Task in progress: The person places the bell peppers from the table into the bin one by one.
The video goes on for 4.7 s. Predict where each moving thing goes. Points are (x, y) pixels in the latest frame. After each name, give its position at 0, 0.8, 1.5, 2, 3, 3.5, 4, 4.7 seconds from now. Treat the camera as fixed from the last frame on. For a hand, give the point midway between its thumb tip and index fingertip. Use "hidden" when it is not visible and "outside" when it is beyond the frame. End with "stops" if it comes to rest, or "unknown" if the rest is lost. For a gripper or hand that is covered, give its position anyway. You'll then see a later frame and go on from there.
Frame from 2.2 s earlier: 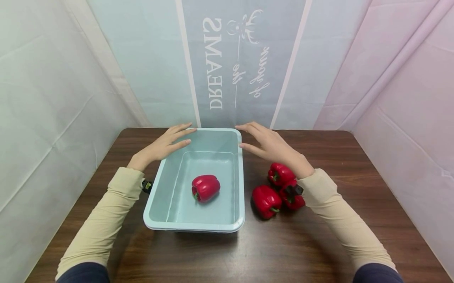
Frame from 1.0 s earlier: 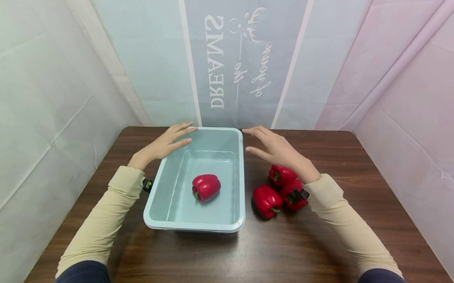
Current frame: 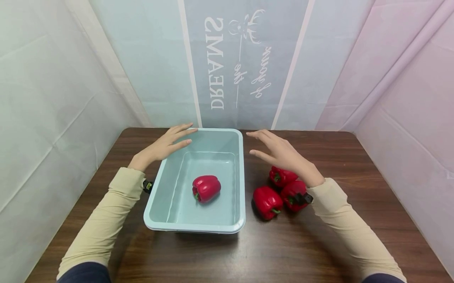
right hand: (253, 145) (255, 144) (257, 146) (256, 150) (259, 156) stops

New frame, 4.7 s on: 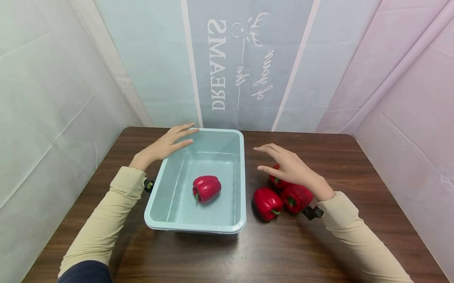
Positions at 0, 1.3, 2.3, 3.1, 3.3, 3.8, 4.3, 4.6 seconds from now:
right hand: (261, 160) (262, 168) (264, 171) (263, 173) (263, 173) (264, 174) stops

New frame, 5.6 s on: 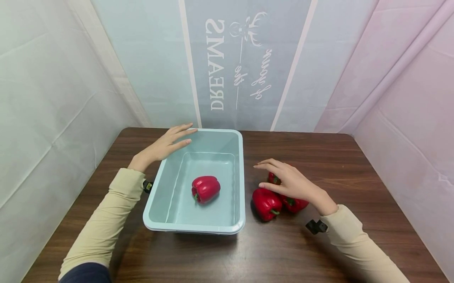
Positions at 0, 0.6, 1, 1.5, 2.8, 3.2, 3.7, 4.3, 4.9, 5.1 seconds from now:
right hand: (262, 178) (262, 182) (263, 186) (264, 188) (262, 192) (263, 192) (262, 195) (262, 199) (262, 202) (262, 202)

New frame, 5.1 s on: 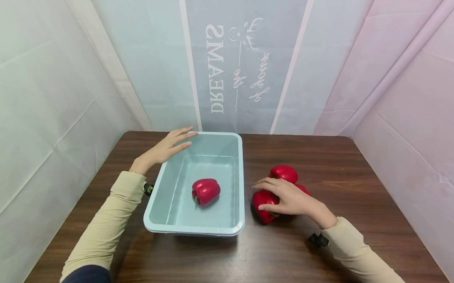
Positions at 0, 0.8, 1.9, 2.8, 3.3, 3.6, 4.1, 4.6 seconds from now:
red bell pepper: (266, 207) (266, 207) (266, 206) (265, 203) (266, 204) (266, 202) (266, 199) (266, 198)
right hand: (261, 201) (262, 205) (261, 210) (259, 207) (261, 208) (261, 207) (260, 202) (260, 201)

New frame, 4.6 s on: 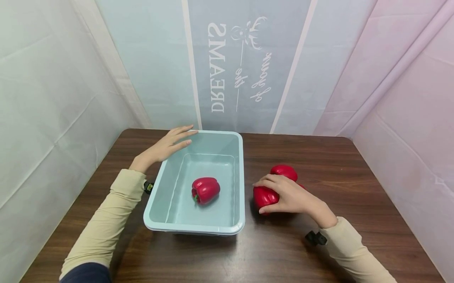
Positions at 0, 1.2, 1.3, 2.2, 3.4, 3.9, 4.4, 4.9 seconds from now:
red bell pepper: (267, 198) (267, 193) (267, 192) (267, 185) (266, 183) (267, 183) (267, 181) (267, 179)
right hand: (261, 201) (262, 197) (262, 195) (261, 189) (261, 185) (262, 184) (262, 183) (261, 180)

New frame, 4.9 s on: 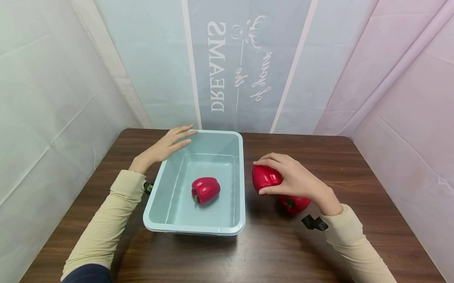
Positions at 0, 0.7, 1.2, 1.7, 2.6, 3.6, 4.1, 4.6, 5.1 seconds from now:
red bell pepper: (267, 178) (265, 175) (265, 174) (265, 173) (264, 168) (258, 160) (257, 163) stops
right hand: (261, 180) (260, 176) (260, 175) (259, 173) (257, 170) (252, 162) (251, 164) stops

